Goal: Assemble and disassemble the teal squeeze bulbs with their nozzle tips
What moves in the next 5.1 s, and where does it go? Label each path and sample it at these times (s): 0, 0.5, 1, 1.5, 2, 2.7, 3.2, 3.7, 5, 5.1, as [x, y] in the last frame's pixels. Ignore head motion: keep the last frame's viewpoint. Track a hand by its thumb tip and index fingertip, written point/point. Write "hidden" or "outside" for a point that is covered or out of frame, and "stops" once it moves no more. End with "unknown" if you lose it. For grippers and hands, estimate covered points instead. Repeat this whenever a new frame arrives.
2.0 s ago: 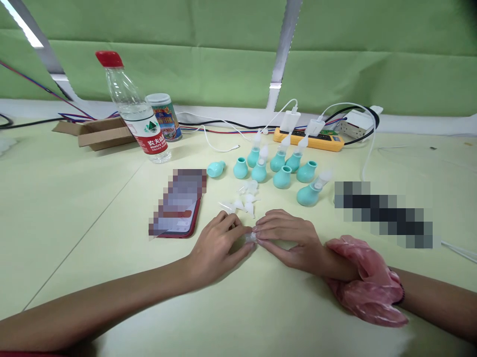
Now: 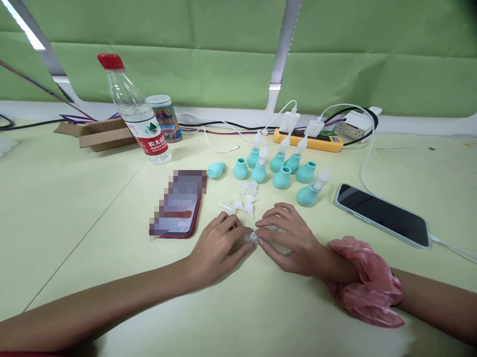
teal squeeze bulb: [306, 174] [306, 174] [306, 174] [306, 174] [306, 174] [306, 174] [306, 172] [380, 120] [286, 251] [286, 254]
clear plastic connector tube: [252, 237] [252, 236] [252, 237] [252, 237] [256, 241] [250, 231] [248, 229] [247, 221] [258, 247] [262, 255]
left hand: [253, 242]/[255, 236] [251, 242]/[253, 237] [252, 243]/[253, 238] [252, 242]/[247, 245] [258, 247]/[258, 238] [254, 235]/[259, 223] [252, 230]/[255, 221] [247, 223]/[251, 215] [258, 257]/[275, 248] [258, 266]/[279, 259]
right hand: [262, 239]/[258, 238] [263, 244]/[255, 241] [262, 246]/[253, 243] [264, 243]/[250, 238] [259, 245]/[257, 239] [304, 198]/[302, 197] [309, 174]/[304, 162] [363, 134]/[366, 117] [274, 266]/[283, 263] [277, 279]/[287, 270]

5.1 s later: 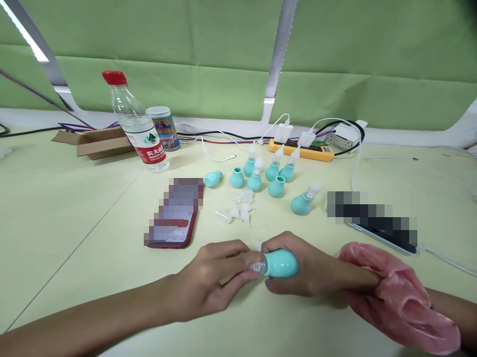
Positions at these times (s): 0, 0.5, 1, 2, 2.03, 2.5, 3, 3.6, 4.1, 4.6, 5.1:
teal squeeze bulb: [281, 264] [281, 275] [277, 266] [283, 254] [283, 255] [286, 261] [294, 272] [298, 279] [300, 282] [289, 230] [278, 211]
clear plastic connector tube: [257, 265] [258, 281] [258, 269] [258, 246] [258, 246] [258, 249] [258, 257] [261, 263] [263, 266] [274, 219] [282, 199]
white nozzle tip: hidden hidden hidden [245, 233] [244, 233] [243, 242] [242, 251] [245, 256] [246, 261] [263, 207] [283, 190]
left hand: [253, 276]/[273, 268] [244, 296]/[283, 292] [229, 231]/[242, 217] [241, 234]/[243, 227] [241, 235]/[244, 228] [242, 250]/[254, 240] [242, 262]/[259, 253] [242, 264]/[258, 252] [245, 269]/[261, 254] [236, 225]/[242, 195] [246, 255]/[256, 228]
right hand: [272, 289]/[282, 280] [275, 314]/[276, 298] [264, 296]/[268, 288] [261, 271]/[270, 272] [261, 271]/[270, 273] [263, 270]/[271, 275] [265, 265]/[273, 290] [267, 272]/[275, 292] [269, 277]/[277, 299] [270, 237]/[270, 235] [277, 208]/[279, 199]

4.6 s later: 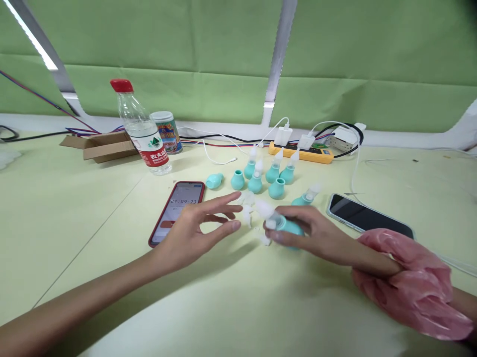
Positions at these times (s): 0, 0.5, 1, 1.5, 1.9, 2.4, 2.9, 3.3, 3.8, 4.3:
teal squeeze bulb: [289, 230] [279, 212] stops
clear plastic connector tube: [274, 219] [282, 200] stops
white nozzle tip: [263, 208] [283, 191] [290, 191] stops
clear plastic connector tube: hidden hidden hidden hidden hidden [251, 230] [255, 282] [256, 256] stops
left hand: [237, 225]/[243, 197] [248, 255]/[257, 229] [259, 222]/[260, 203] [252, 244]/[262, 226] [250, 244]/[245, 227] [246, 236]/[253, 231] [263, 293]/[272, 284] [260, 264]/[260, 255] stops
right hand: [270, 236]/[270, 235] [277, 209]/[279, 201] [286, 212]/[289, 209] [264, 245]/[258, 238] [267, 242]/[262, 233] [275, 233]/[266, 224] [280, 243]/[277, 240] [270, 261]/[266, 258] [268, 265]/[259, 257] [267, 264]/[262, 267]

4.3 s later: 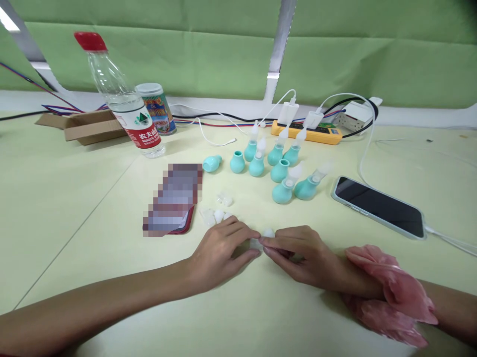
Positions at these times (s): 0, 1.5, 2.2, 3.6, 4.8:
teal squeeze bulb: [237, 163] [237, 163] [237, 163] [237, 163] [255, 251]
clear plastic connector tube: [257, 244] [259, 241] [249, 233] [266, 245] [287, 228]
left hand: [259, 250]/[261, 240] [266, 259]/[264, 240] [260, 247]/[249, 235] [263, 255]/[265, 232] [262, 260]/[269, 246]
right hand: [268, 249]/[263, 252] [267, 249]/[263, 238] [272, 247]/[267, 228] [271, 252]/[269, 243] [285, 236]/[283, 223]

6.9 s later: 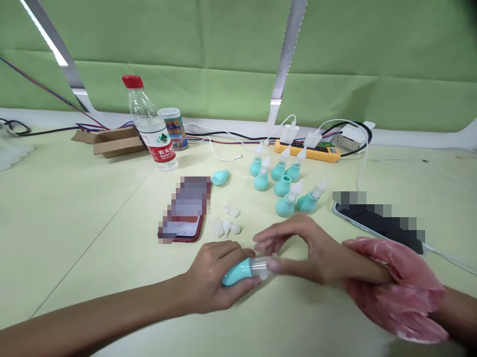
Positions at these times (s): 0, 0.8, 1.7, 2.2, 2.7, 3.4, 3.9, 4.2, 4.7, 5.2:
teal squeeze bulb: [237, 273] [216, 251] [218, 261] [220, 264] [220, 264] [246, 218] [261, 193] stops
clear plastic connector tube: [260, 267] [237, 241] [239, 250] [239, 251] [238, 251] [255, 207] [265, 182] stops
white nozzle tip: [236, 229] [249, 233] [250, 241] [249, 242] [248, 241] [260, 197] [266, 174] stops
clear plastic connector tube: [232, 211] [232, 211] [232, 211] [232, 211] [232, 211] [232, 211] [232, 211] [232, 212] [232, 212] [265, 237]
left hand: [257, 281]/[257, 260] [238, 252]/[235, 244] [240, 262]/[239, 254] [240, 262]/[239, 254] [239, 262]/[238, 248] [217, 214]/[226, 202] [227, 208]/[234, 200] [230, 211]/[236, 208] [236, 216]/[243, 211] [260, 251]/[274, 244]
right hand: [265, 266]/[251, 244] [251, 238]/[245, 229] [254, 247]/[244, 240] [251, 249]/[243, 244] [249, 251]/[241, 243] unknown

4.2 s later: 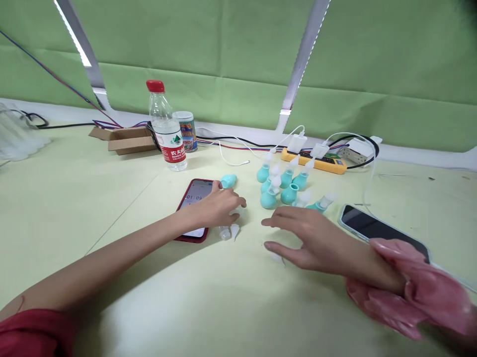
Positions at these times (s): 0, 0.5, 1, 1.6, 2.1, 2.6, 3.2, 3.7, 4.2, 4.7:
clear plastic connector tube: [240, 215] [241, 215] [272, 242] [260, 236] [259, 238] [262, 239] [263, 238] [268, 237] [271, 236] [272, 236]
left hand: [239, 214]/[244, 211] [245, 220]/[251, 215] [268, 256]/[282, 250] [263, 241]/[267, 233] [266, 245]/[263, 235] [265, 244]/[265, 237] [262, 241]/[266, 237] [263, 240]/[267, 236] [260, 236]/[269, 234] [261, 235]/[267, 234]
right hand: [269, 242]/[262, 226] [261, 240]/[259, 246] [276, 243]/[267, 242] [271, 242]/[270, 246] [270, 242]/[268, 243] [269, 238]/[263, 240] [267, 240]/[263, 237] [268, 243]/[265, 235] [271, 241]/[269, 235] [272, 240]/[271, 235]

